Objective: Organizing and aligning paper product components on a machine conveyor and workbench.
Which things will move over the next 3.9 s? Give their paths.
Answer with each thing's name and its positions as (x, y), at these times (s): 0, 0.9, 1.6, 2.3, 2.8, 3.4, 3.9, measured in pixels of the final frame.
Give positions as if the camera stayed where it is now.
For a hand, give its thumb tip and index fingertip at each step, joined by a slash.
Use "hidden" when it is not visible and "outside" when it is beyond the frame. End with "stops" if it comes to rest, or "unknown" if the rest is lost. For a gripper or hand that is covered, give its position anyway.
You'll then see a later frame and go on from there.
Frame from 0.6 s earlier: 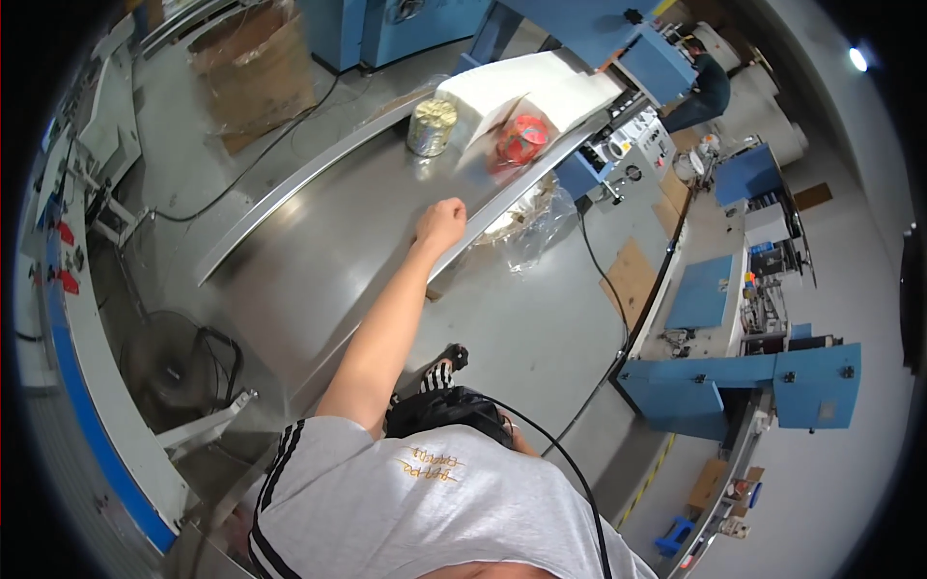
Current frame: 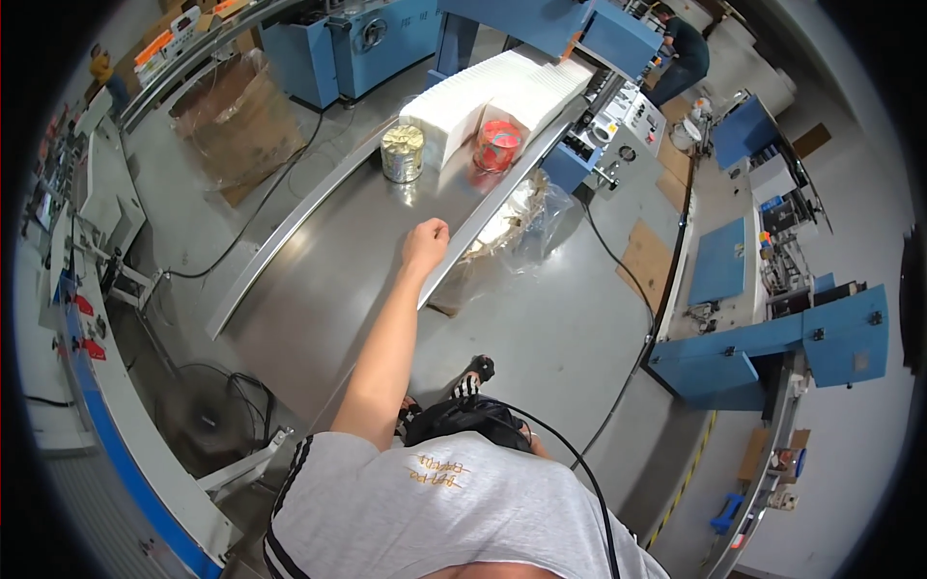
left hand: (446, 230)/(444, 228) (428, 137)/(430, 127) (442, 139)/(437, 140) (473, 245)/(471, 243) (466, 239)/(464, 239) stops

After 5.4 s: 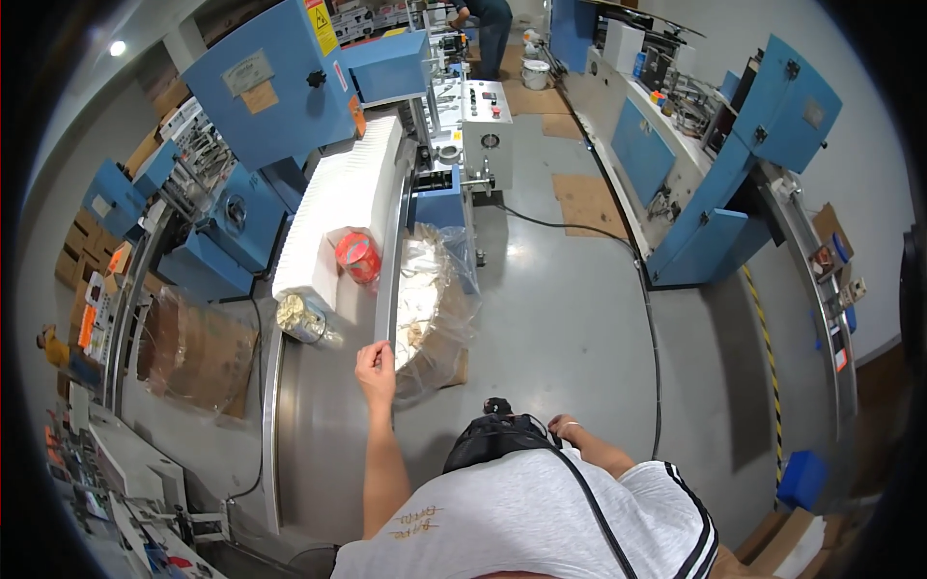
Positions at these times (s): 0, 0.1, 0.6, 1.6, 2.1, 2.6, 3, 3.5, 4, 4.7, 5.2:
metal can with crumpled gold top: (301, 318) (301, 318) (301, 318) (301, 318) (301, 318) (297, 319) (293, 305) (315, 302) (314, 284) stops
long row of folded white paper: (319, 214) (319, 214) (319, 214) (319, 214) (319, 214) (319, 214) (310, 227) (309, 228) (309, 246) (315, 256) (315, 261)
left hand: (384, 349)/(385, 344) (382, 349)/(382, 347) (367, 346)/(377, 340) (355, 351)/(367, 344) (376, 355)/(372, 350) (322, 327)/(276, 319) (313, 331)/(275, 316) (334, 348)/(297, 329) (272, 312)/(291, 318) (282, 297)/(289, 312) (281, 307)/(292, 317)
right hand: (545, 431)/(547, 428) (552, 430)/(551, 428) (566, 423)/(568, 419) (482, 364)/(479, 364) (408, 354)/(406, 357) (312, 313)/(301, 309) (309, 320)/(299, 314) (305, 325)/(299, 323) (310, 223)/(307, 222) (323, 178)/(326, 176) (326, 177)/(326, 179)

